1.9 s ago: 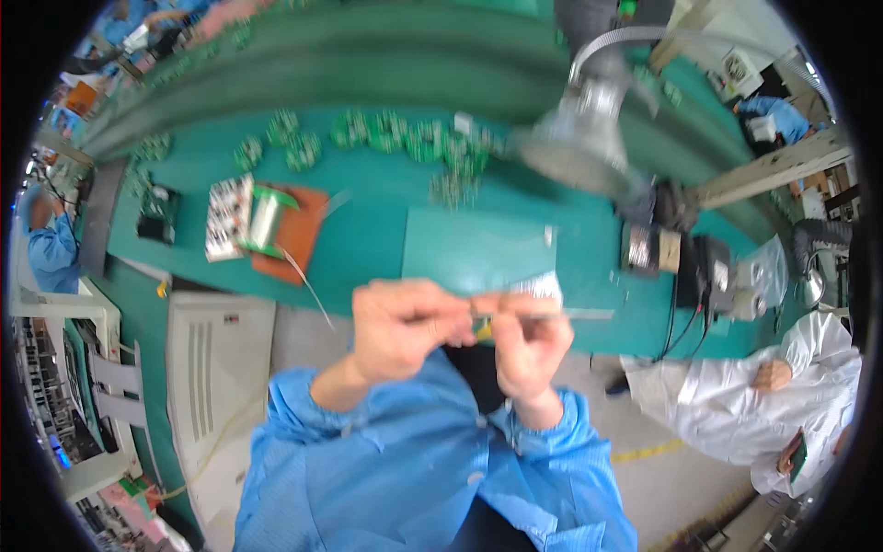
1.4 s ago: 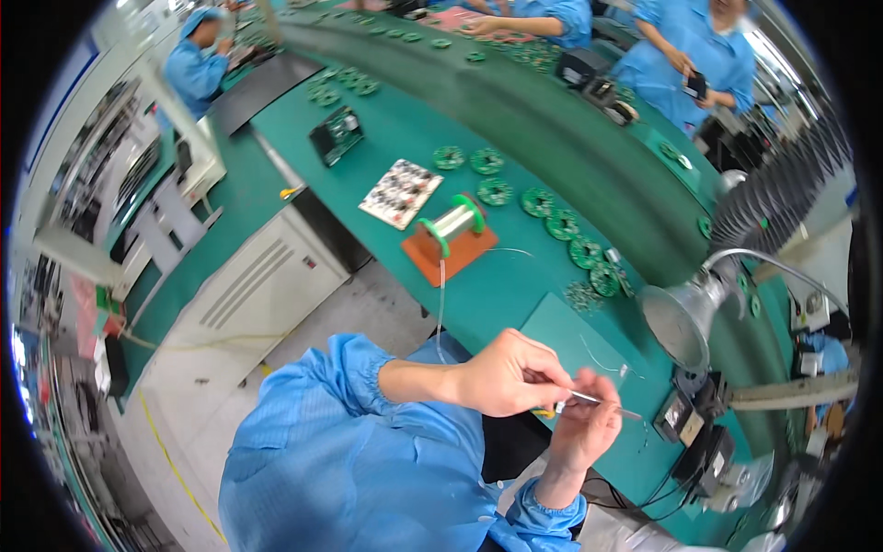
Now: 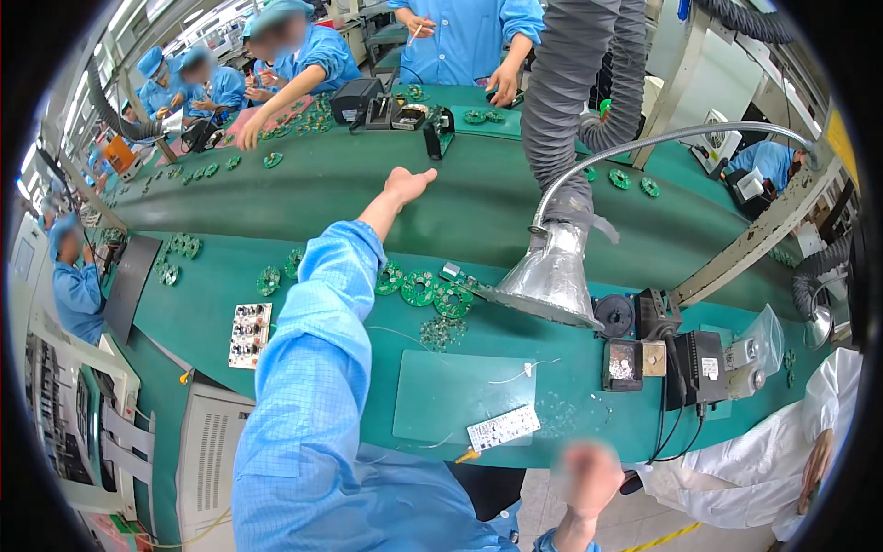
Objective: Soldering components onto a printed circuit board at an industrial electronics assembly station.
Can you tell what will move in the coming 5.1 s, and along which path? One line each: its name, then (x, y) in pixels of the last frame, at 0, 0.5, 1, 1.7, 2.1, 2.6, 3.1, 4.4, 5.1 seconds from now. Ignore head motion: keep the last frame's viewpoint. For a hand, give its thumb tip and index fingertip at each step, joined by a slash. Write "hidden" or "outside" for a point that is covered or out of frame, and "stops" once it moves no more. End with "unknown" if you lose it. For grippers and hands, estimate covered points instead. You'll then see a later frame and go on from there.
thin metal tweezers: (509, 503) (267, 548) (273, 545) (284, 540) hidden hidden hidden hidden hidden
left hand: (433, 169)/(406, 172) (426, 535)/(430, 530) outside (451, 510)/(444, 513) (458, 483)/(448, 483) (452, 434)/(449, 427) (387, 459)/(390, 445) (158, 227)/(102, 136) (438, 283)/(460, 269)
right hand: (605, 457)/(586, 447) outside/(263, 541) outside/(298, 541) outside/(252, 533) outside/(250, 540) (261, 544)/(258, 541) outside/(276, 544) (758, 405)/(827, 351) (549, 430)/(566, 406)

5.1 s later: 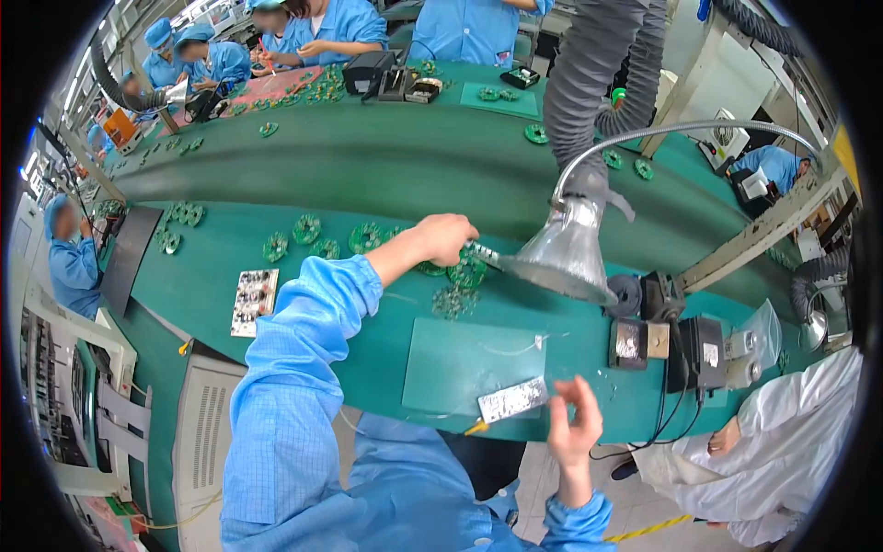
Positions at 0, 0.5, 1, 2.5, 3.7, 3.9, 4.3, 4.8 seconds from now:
soldering iron: (677, 351) (677, 351) (677, 351) (677, 351) (677, 351) (682, 335) (641, 393) (685, 343)
solder wire running from the spool: (421, 415) (421, 415) (421, 415) (457, 393) (483, 353) (494, 373) (451, 383) (500, 372)
small narrow green circuit board with silver parts: (479, 253) (484, 166) (474, 112) hidden hidden hidden hidden hidden
left hand: (449, 252)/(471, 239) (458, 172)/(456, 167) (361, 146)/(356, 126) (433, 414)/(439, 405) (447, 375)/(455, 359) (458, 391)/(460, 391) (468, 390)/(469, 390) (459, 372)/(460, 376)
right hand: (559, 401)/(576, 377) (580, 416)/(599, 398) (559, 421)/(576, 400) (624, 390)/(636, 371) (679, 356)/(671, 347) (693, 329)/(685, 319) (636, 406)/(644, 393) (693, 340)/(689, 336)

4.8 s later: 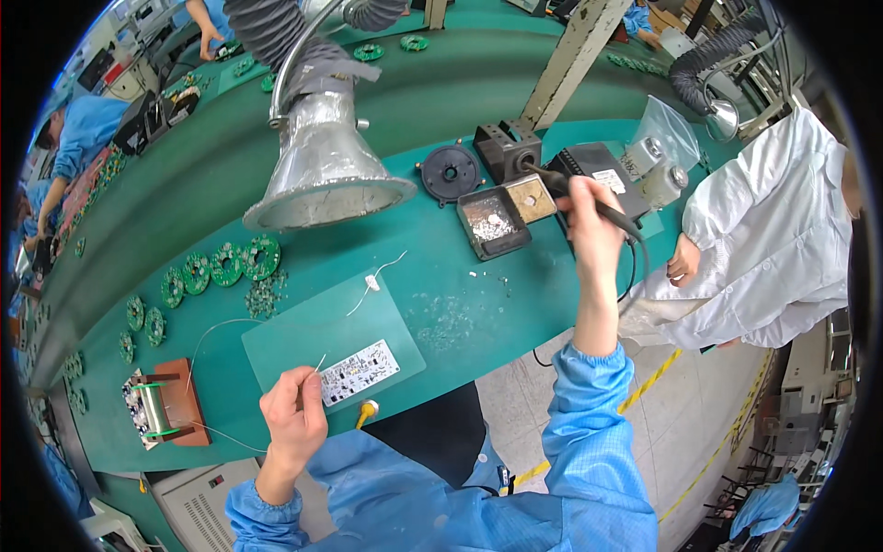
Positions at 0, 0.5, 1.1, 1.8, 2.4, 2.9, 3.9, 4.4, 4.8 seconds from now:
soldering iron: (573, 190) (560, 195) (560, 195) (560, 195) (560, 195) (560, 195) (389, 384) (420, 336) (399, 336)
solder wire running from the spool: (319, 366) (322, 360) (308, 362) (296, 395) (325, 360) (339, 351) (310, 465) (377, 405) (289, 453)
left hand: (310, 375)/(315, 378) (308, 373)/(313, 375) (303, 373)/(307, 376) (298, 392)/(302, 392) (309, 371)/(309, 369) (315, 374)/(317, 377) (376, 434)/(371, 433) (342, 405)/(334, 404) (341, 402)/(332, 398)
right hand: (580, 183)/(573, 181) (514, 189)/(520, 169) (700, 190)/(693, 194) (662, 188)/(656, 181) (716, 265)/(718, 248) (589, 199)/(581, 191) (396, 412)/(396, 403) (436, 377)/(447, 347) (446, 391)/(434, 343)

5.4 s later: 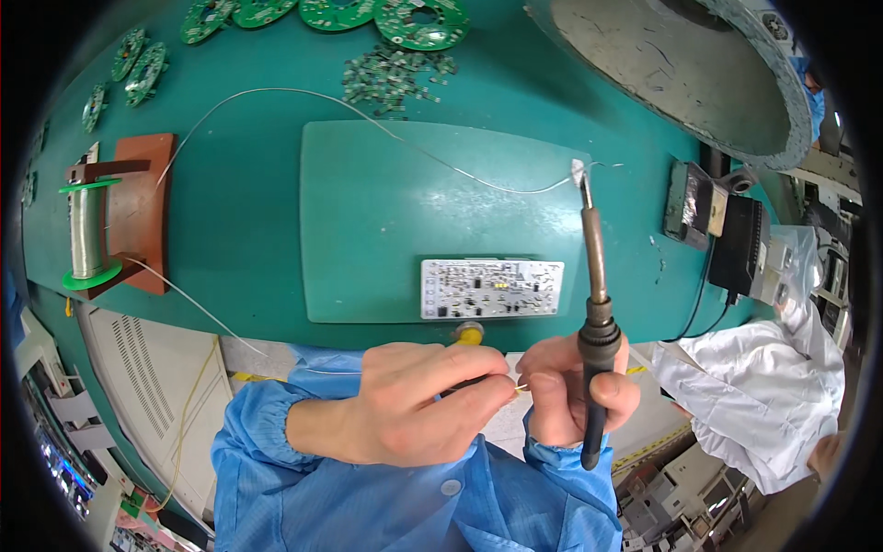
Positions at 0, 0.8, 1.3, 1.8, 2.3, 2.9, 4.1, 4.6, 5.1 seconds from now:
white rectangular circuit board: (493, 288) (522, 286) (522, 286) (524, 287) (522, 285) (521, 285) (498, 270) (497, 271) (529, 286)
soldering iron: (599, 338) (625, 356) (610, 344) (611, 342) (616, 342) (608, 356) (741, 344) (747, 326) (719, 360)
solder wire running from the spool: (338, 371) (358, 324) (360, 322) (360, 325) (360, 324) (359, 328) (285, 339) (281, 335) (324, 336)
left hand: (499, 392)/(502, 386) (495, 306)/(498, 309) (502, 298)/(502, 300) (503, 295)/(505, 298) (503, 301)/(505, 301) (500, 302)/(507, 301) (478, 292)/(474, 299) (477, 292)/(474, 298) (489, 301)/(506, 300)
right hand: (540, 376)/(606, 373) (614, 396)/(621, 378) (603, 384)/(608, 370) (611, 384)/(614, 365) (614, 384)/(619, 366) (601, 394)/(610, 381) (718, 314)/(745, 325) (728, 306)/(753, 315) (693, 415)/(711, 370)

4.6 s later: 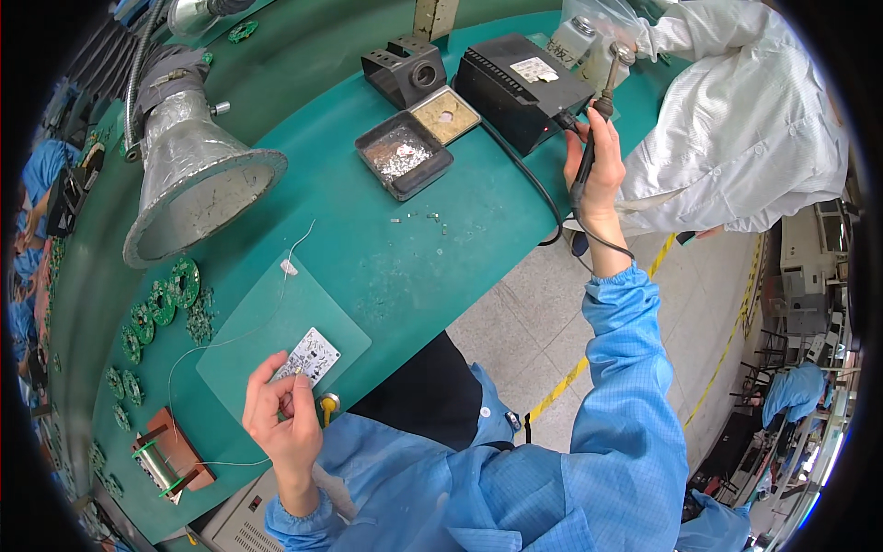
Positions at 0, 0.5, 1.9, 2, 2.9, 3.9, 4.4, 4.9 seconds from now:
white rectangular circuit board: (309, 357) (326, 352) (339, 352) (333, 353) (338, 353) (279, 382) (251, 386) (251, 386)
soldering iron: (597, 124) (487, 240) (363, 358) (366, 357) (368, 367) (410, 353) (462, 311) (525, 305)
solder wire running from the spool: (251, 462) (249, 449) (253, 434) (251, 435) (199, 464) stops
left hand: (298, 380)/(297, 385) (301, 381)/(294, 377) (314, 370)/(302, 368) (316, 378)/(300, 379) (329, 391)/(295, 362) (268, 408)/(236, 376) (314, 363)/(309, 344) (315, 374)/(311, 366)
right hand: (574, 134)/(591, 108) (523, 310)/(512, 245) (370, 383)/(375, 354) (372, 386)/(380, 349) (375, 403)/(381, 365) (436, 395)/(417, 355) (505, 349)/(474, 313) (561, 339)/(541, 300)

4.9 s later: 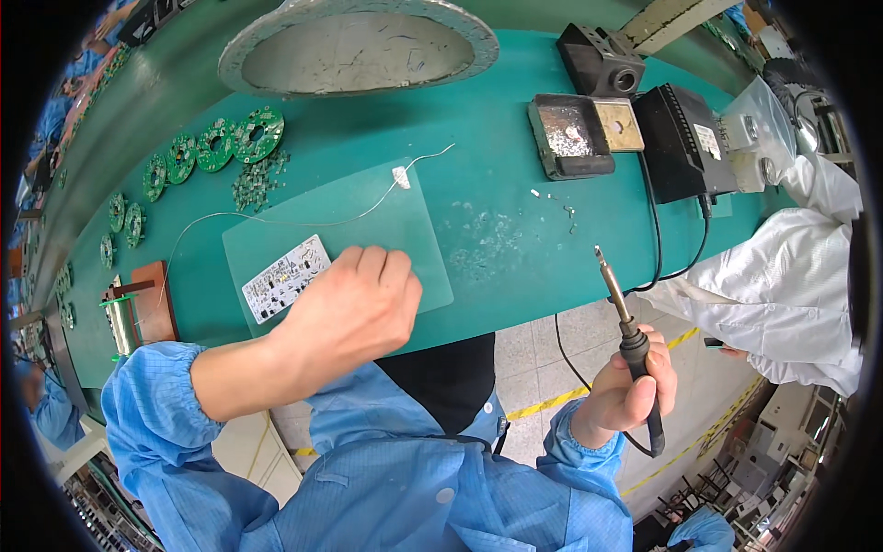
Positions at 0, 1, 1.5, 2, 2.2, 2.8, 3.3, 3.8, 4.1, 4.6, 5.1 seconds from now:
white rectangular circuit board: (286, 277) (286, 277) (286, 277) (323, 284) (341, 287) (355, 289) (354, 288) (355, 288) (357, 289) (356, 286) (385, 322)
soldering iron: (636, 349) (671, 243) (598, 217) (555, 238) (469, 301) (442, 325) (445, 324) (444, 323) (432, 317) (586, 219) (473, 226)
left hand: (372, 304)/(375, 294) (539, 133)/(544, 126) (314, 293)/(326, 259) (306, 314)/(284, 268) (325, 324)/(306, 274) (333, 323)/(317, 273) (332, 321)/(316, 274) (333, 321)/(318, 274) (330, 323)/(318, 277) (333, 320)/(319, 272) (340, 347)/(337, 316)
right hand: (647, 395)/(655, 354) (669, 279)/(678, 247) (595, 243)/(615, 211) (556, 288)/(568, 240) (489, 346)/(487, 308) (454, 354)/(453, 334) (457, 355)/(457, 334) (458, 353)/(457, 332) (446, 342)/(445, 324) (595, 250)/(610, 213) (425, 311)/(464, 235)

